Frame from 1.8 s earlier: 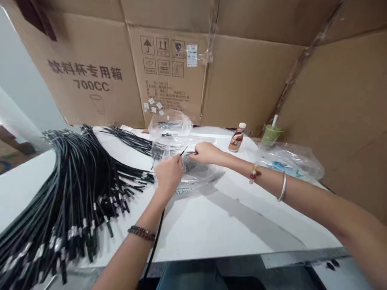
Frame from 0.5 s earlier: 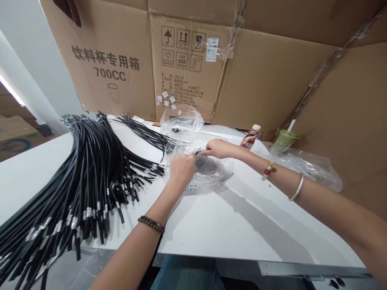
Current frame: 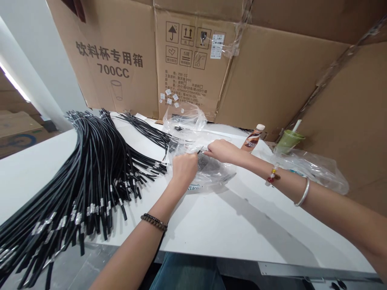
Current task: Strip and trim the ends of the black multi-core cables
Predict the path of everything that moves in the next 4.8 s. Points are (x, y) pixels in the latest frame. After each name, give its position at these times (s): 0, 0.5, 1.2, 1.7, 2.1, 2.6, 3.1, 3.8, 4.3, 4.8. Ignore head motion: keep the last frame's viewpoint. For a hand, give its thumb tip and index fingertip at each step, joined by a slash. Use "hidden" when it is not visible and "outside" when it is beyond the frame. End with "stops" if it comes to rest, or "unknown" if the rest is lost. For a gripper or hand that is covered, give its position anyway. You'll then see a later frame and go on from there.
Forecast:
black multi-core cable: (166, 230) (170, 217) (173, 207) (170, 215) (170, 217) (170, 218) (175, 203) (172, 202) (169, 203) (162, 202)
left hand: (198, 163)/(193, 161) (198, 158)/(191, 158) (198, 157)/(191, 157) (197, 159)/(192, 158) (197, 159)/(191, 156) (197, 157)/(191, 156) (200, 151)/(198, 156) (198, 147)/(200, 152) (195, 147)/(198, 151) (192, 146)/(195, 151)
right hand: (206, 153)/(213, 156) (206, 151)/(213, 156) (204, 149)/(210, 159) (202, 151)/(213, 159) (204, 146)/(214, 154) (202, 146)/(213, 152) (204, 147)/(213, 155) (201, 147)/(210, 155) (203, 144)/(212, 153) (198, 148)/(208, 156)

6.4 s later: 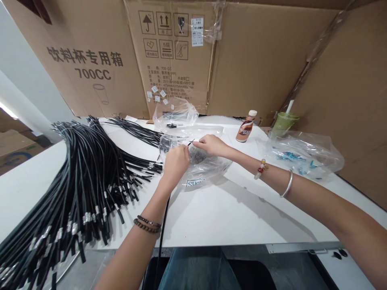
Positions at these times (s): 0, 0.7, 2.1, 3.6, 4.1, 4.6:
black multi-core cable: (167, 206) (169, 202) (188, 186) (175, 198) (172, 199) (165, 204)
red-handled thread snips: (200, 142) (198, 143) (205, 142) (204, 142) (204, 142) (209, 133)
left hand: (192, 149)/(188, 152) (190, 142)/(193, 148) (206, 141)/(204, 156) (192, 143)/(194, 152) (192, 143)/(194, 153) (191, 145)/(189, 154)
right hand: (193, 142)/(205, 149) (191, 144)/(201, 152) (194, 144)/(208, 149) (196, 144)/(211, 148) (197, 144)/(211, 148) (203, 131)/(215, 141)

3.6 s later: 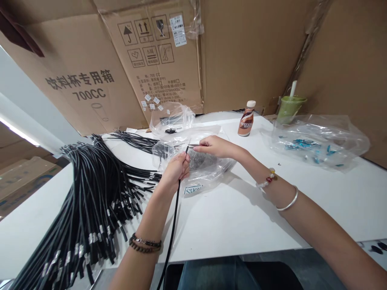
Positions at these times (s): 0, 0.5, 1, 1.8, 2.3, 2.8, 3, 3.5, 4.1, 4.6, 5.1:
black multi-core cable: (176, 209) (174, 209) (168, 215) (165, 228) (166, 228) (168, 223) (171, 217) (168, 224) (167, 224) (168, 217) (169, 218)
red-handled thread snips: (200, 145) (200, 145) (204, 135) (198, 145) (196, 148) (203, 140) (200, 141) (196, 145) (194, 146) (202, 133) (204, 133)
right hand: (192, 149)/(208, 151) (193, 149)/(209, 151) (197, 134)/(212, 142) (188, 148)/(201, 152) (188, 149)/(202, 155) (195, 139)/(206, 145) (190, 143)/(204, 148) (188, 146)/(202, 152) (188, 148)/(200, 156) (194, 130)/(207, 142) (199, 123)/(207, 141)

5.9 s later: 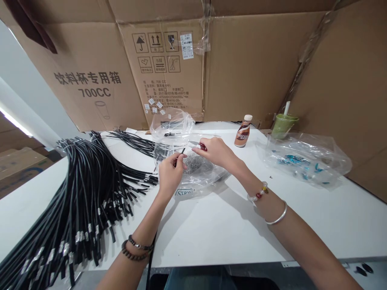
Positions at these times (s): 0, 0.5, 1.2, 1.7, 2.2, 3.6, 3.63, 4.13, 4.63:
black multi-core cable: (156, 234) (156, 234) (155, 234) (155, 235) (153, 249) (98, 249) (98, 250) (146, 210) (162, 225)
red-handled thread snips: (201, 146) (201, 145) (199, 149) (195, 149) (190, 156) (193, 154) (195, 155) (199, 135) (198, 143)
left hand: (184, 154)/(186, 158) (184, 155)/(187, 158) (184, 156)/(187, 158) (185, 156)/(186, 160) (183, 162)/(178, 165) (182, 163)/(185, 166) (183, 164)/(186, 166) (179, 144)/(184, 152) (182, 158)/(184, 157)
right hand: (193, 149)/(205, 153) (194, 147)/(205, 152) (192, 152)/(203, 155) (193, 154)/(199, 152) (190, 161)/(195, 158) (190, 165)/(194, 166) (191, 166)/(194, 166) (188, 142)/(184, 143) (184, 146)/(192, 151)

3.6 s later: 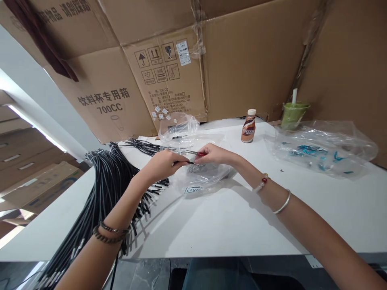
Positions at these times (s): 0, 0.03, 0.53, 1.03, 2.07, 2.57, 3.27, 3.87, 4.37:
black multi-core cable: (124, 238) (124, 238) (158, 206) (173, 218) (162, 172) (166, 207) (170, 234) (185, 242) (173, 236)
red-handled thread snips: (197, 153) (198, 154) (199, 136) (199, 143) (322, 124) (236, 156) (221, 174) (212, 179) (241, 212)
left hand: (188, 163)/(191, 165) (188, 164)/(191, 165) (181, 146)/(188, 152) (186, 158)/(189, 157) (171, 161)/(176, 160) (174, 190)/(185, 189) (179, 206)/(192, 221) (190, 223)/(203, 252) (190, 220)/(200, 225)
right hand: (195, 164)/(199, 164) (195, 165)/(199, 165) (189, 143)/(187, 144) (186, 147)/(194, 151) (316, 122)/(323, 126) (221, 160)/(220, 181) (194, 176)/(185, 176) (196, 190)/(195, 199) (211, 190)/(205, 184)

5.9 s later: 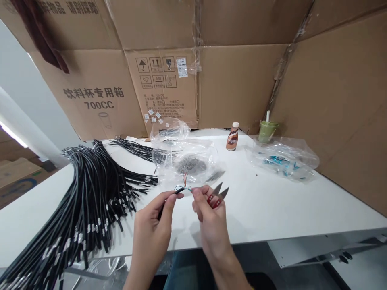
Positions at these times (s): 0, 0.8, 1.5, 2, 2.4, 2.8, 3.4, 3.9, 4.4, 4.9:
black multi-core cable: (161, 213) (164, 261) (160, 260) (152, 252) (147, 245) (150, 253) (149, 256) (154, 257) (153, 258) (152, 260)
red-handled thread snips: (216, 197) (226, 210) (223, 213) (214, 205) (213, 199) (206, 195) (199, 223) (188, 199) stops
left hand: (177, 196)/(182, 198) (172, 216)/(182, 223) (168, 222)/(181, 230) (162, 221)/(169, 256) (161, 217)/(157, 249) (156, 215)/(150, 243) (157, 220)/(140, 239) (160, 221)/(138, 239) (160, 222)/(138, 237) (163, 224)/(135, 240)
right hand: (193, 184)/(197, 197) (187, 200)/(185, 203) (184, 203)/(185, 209) (176, 199)/(179, 205) (192, 193)/(191, 201) (198, 200)/(194, 193) (188, 228)/(187, 216) (194, 200)/(184, 181) (193, 200)/(185, 180) (194, 201)/(187, 183)

